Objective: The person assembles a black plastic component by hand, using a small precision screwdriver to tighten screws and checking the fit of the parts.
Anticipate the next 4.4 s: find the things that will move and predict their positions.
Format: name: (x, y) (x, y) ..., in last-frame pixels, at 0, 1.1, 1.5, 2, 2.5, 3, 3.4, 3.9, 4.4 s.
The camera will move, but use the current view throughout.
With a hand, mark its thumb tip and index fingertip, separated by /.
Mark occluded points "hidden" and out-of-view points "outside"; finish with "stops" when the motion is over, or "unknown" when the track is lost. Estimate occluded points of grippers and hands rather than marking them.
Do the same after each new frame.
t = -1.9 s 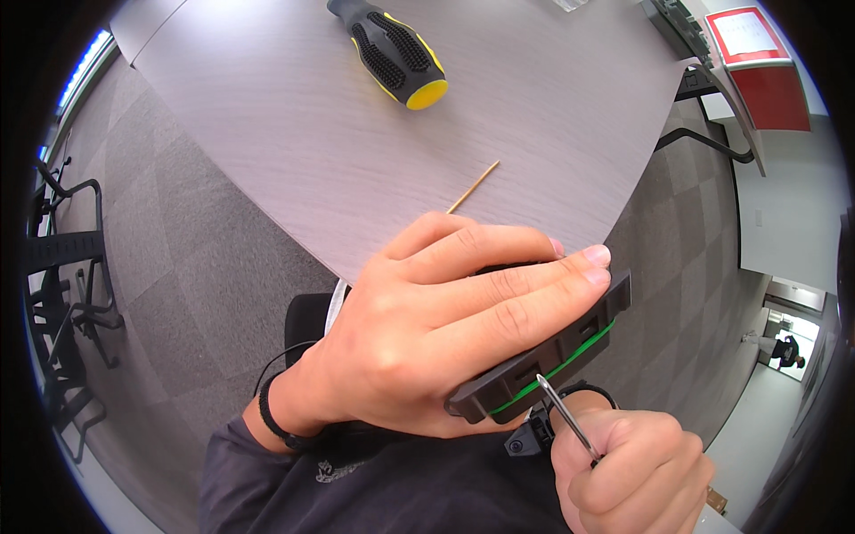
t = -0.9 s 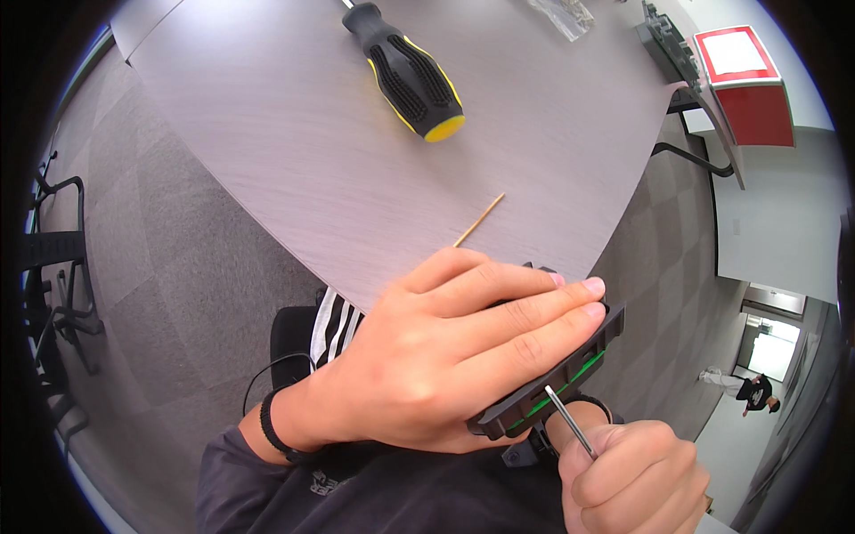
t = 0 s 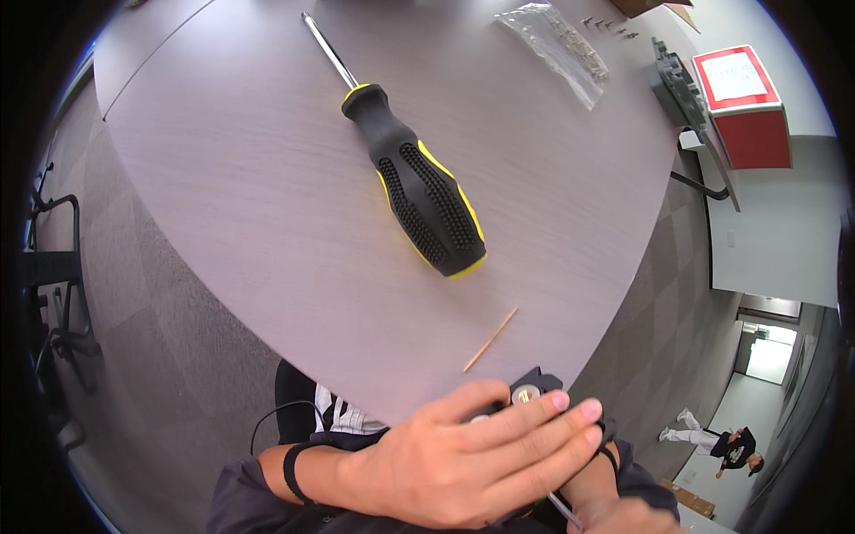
black plastic connector housing with green seal: (534, 421) (616, 377) (615, 394) (616, 389) (610, 392) (612, 389) (603, 391) (592, 395) (584, 385)
double-ended metal screwdriver shaft with black collar: (566, 511) (628, 450) (611, 456) (632, 460) (619, 459) (611, 453) (604, 449) (609, 463) (601, 480)
left hand: (553, 454)/(579, 429) (628, 420)/(668, 363) (629, 426)/(657, 355) (611, 464)/(599, 399) (609, 447)/(591, 407) (610, 440)/(604, 395) (607, 431)/(615, 385) (605, 425)/(643, 376) (601, 429)/(626, 375)
right hand: outside (703, 512)/(671, 495) (660, 520)/(658, 496) (674, 503)/(655, 498) (676, 495)/(665, 492) (677, 512)/(675, 492) (660, 511)/(662, 489) (668, 523)/(663, 501) (647, 520)/(647, 504)

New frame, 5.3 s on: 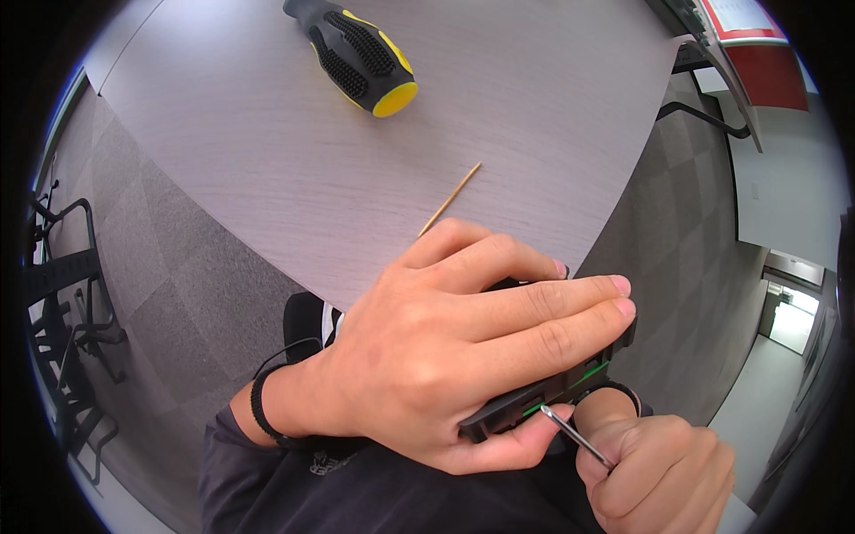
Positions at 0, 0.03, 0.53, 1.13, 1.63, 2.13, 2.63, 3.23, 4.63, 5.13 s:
black plastic connector housing with green seal: (548, 367) (551, 371) (531, 376) (517, 367) (475, 322) (486, 293) (497, 328) (525, 362) (458, 315) (478, 373)
small yellow screwdriver handle: (648, 494) (649, 498) (606, 519) hidden hidden hidden hidden (629, 491) hidden (619, 500)
double-ended metal screwdriver shaft with black collar: (577, 438) (579, 439) (543, 455) (532, 458) (517, 475) (529, 468) (540, 462) (551, 433) (515, 466) (546, 438)
left hand: (552, 404)/(607, 311) (552, 407)/(609, 313) (539, 412)/(596, 328) (530, 410)/(593, 333) (528, 412)/(583, 344) (529, 404)/(566, 340) (514, 392)/(569, 337) (528, 394)/(589, 315) (499, 399)/(551, 337) (484, 397)/(550, 310)
right hand: outside/(679, 505) outside/(676, 509) outside outside outside outside outside/(587, 533) outside/(655, 513) outside outside

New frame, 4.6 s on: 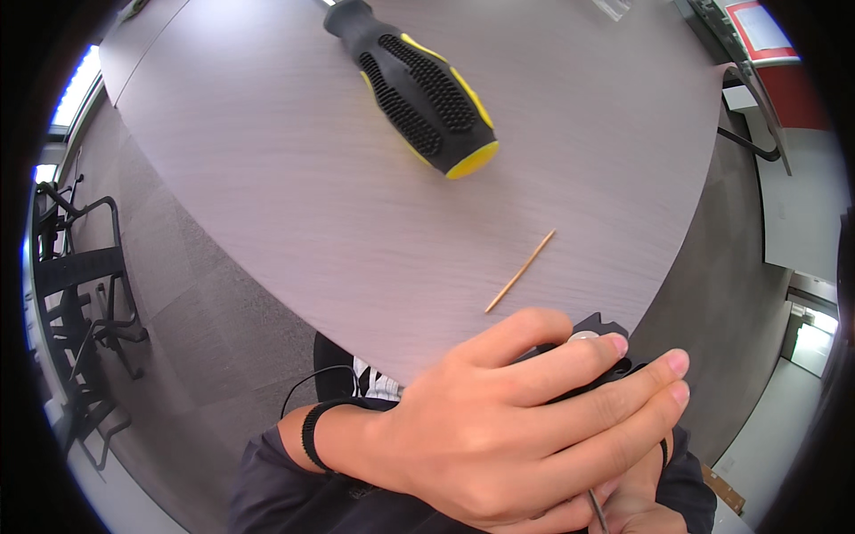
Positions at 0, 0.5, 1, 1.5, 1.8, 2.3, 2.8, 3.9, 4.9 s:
black plastic connector housing with green seal: (581, 380) (602, 438) (605, 408) stops
small yellow screwdriver handle: hidden (694, 532) (694, 525) (711, 489) (672, 475) (674, 472) (670, 484) (659, 495) (696, 523)
double-ended metal screwdriver shaft with black collar: (597, 511) (639, 486) (622, 530) outside outside outside outside (616, 492) (638, 526)
left hand: (605, 456)/(656, 395) (586, 454)/(666, 373) outside outside outside outside/(634, 525) outside/(612, 532) (602, 502)/(619, 481) (581, 511)/(618, 516)

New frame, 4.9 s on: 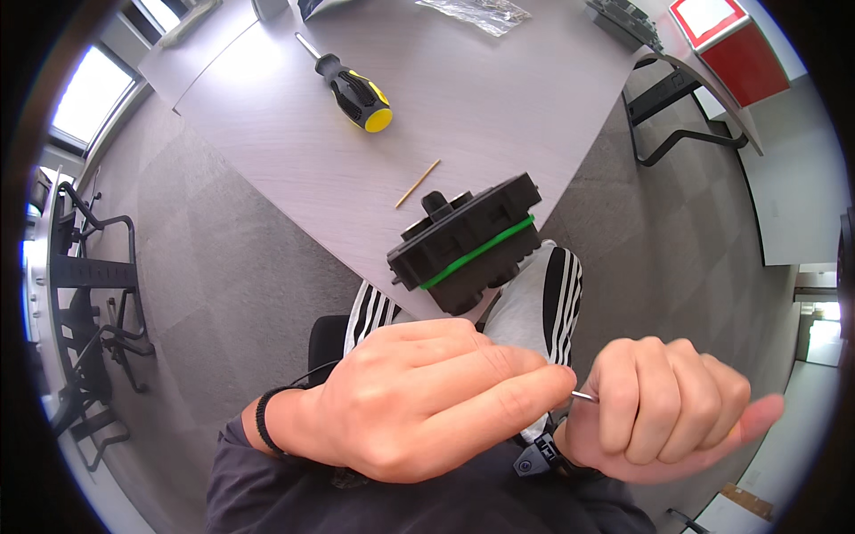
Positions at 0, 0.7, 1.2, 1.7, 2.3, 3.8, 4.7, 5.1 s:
black plastic connector housing with green seal: (468, 246) (489, 230) (501, 272) (509, 268) (514, 269) (509, 270) (501, 274) (511, 272)
small yellow screwdriver handle: (675, 407) (698, 342) (718, 238) (690, 189) (694, 271) (691, 207) (620, 380) (775, 349)
double-ended metal screwdriver shaft with black collar: (585, 396) (570, 344) (557, 234) (541, 221) (560, 246) (539, 234) (537, 278) (632, 302)
left hand: (518, 389)/(549, 373) (509, 352)/(488, 287) (506, 318)/(497, 206) (508, 304)/(501, 219) (504, 299)/(506, 223) (495, 302)/(501, 222) (492, 301)/(498, 229) (494, 297)/(490, 239)
right hand: (776, 382)/(692, 434) (812, 287)/(733, 373) unknown

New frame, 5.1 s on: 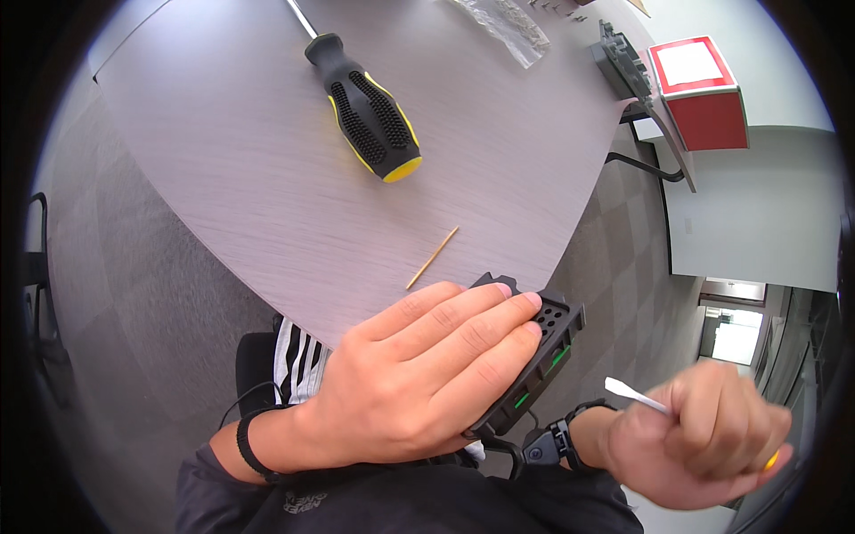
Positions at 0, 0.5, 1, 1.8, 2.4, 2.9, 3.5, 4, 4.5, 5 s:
black plastic connector housing with green seal: (524, 352) (523, 358) (527, 362) (526, 365) (523, 365) (517, 376) (487, 399) (513, 354) (521, 350) (507, 361)
small yellow screwdriver handle: (735, 443) (682, 463) (702, 453) (670, 478) (673, 475) (627, 516) (638, 533) (639, 488) (677, 462) (643, 491)
double-ended metal screwdriver shaft with black collar: (641, 398) (563, 433) (563, 425) (560, 427) (552, 427) (548, 441) (504, 476) (543, 420) (555, 411) (539, 425)
left hand: (502, 373)/(516, 326) (502, 367)/(494, 352) (510, 374)/(518, 342) (509, 374)/(530, 331) (502, 373)/(516, 332) (502, 378)/(514, 340) (458, 409)/(461, 370) (500, 353)/(507, 322) (507, 346)/(512, 313) (479, 357)/(487, 301)
right hand: (789, 444)/(724, 463) (766, 468)/(677, 501) (803, 438)/(697, 482) (755, 500)/(665, 503) (750, 485)/(670, 502) outside outside (716, 508)/(622, 519) (748, 483)/(650, 504) (720, 520)/(629, 526)

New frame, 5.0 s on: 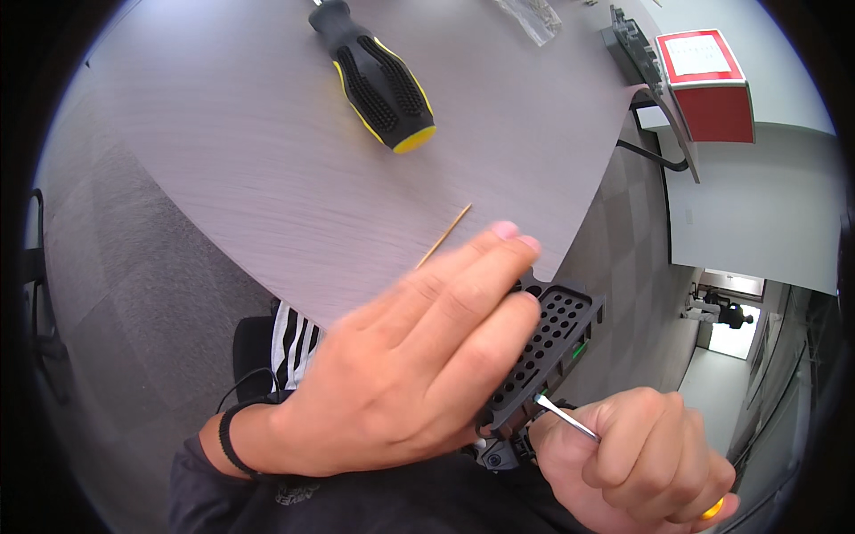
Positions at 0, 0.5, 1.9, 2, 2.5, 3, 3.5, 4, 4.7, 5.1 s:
black plastic connector housing with green seal: (532, 352) (520, 378) (426, 360) (431, 351) (424, 341) (424, 329) stops
small yellow screwdriver handle: (668, 483) (627, 494) (589, 446) (595, 438) (592, 432) (574, 465) (558, 465) (564, 478) (554, 448) (545, 454)
double-ended metal screwdriver shaft with black collar: (569, 419) (558, 459) (519, 431) (522, 432) (523, 435) (499, 470) (494, 481) (499, 494) (489, 473) (487, 476)
left hand: (508, 350)/(525, 294) (472, 367)/(509, 354) (423, 389)/(475, 407) (429, 388)/(488, 404) (392, 368)/(486, 380) (466, 517)/(478, 480) (453, 494)/(463, 480) (455, 509)/(466, 497) (435, 484)/(448, 480) (434, 488)/(448, 483)
right hand: (736, 510)/(654, 517) (673, 517)/(616, 518) (642, 442)/(607, 451) (643, 433)/(615, 443) (645, 422)/(608, 441) (639, 450)/(585, 473) (620, 441)/(568, 478) (630, 468)/(575, 492) (612, 434)/(572, 458) (601, 440)/(559, 466)

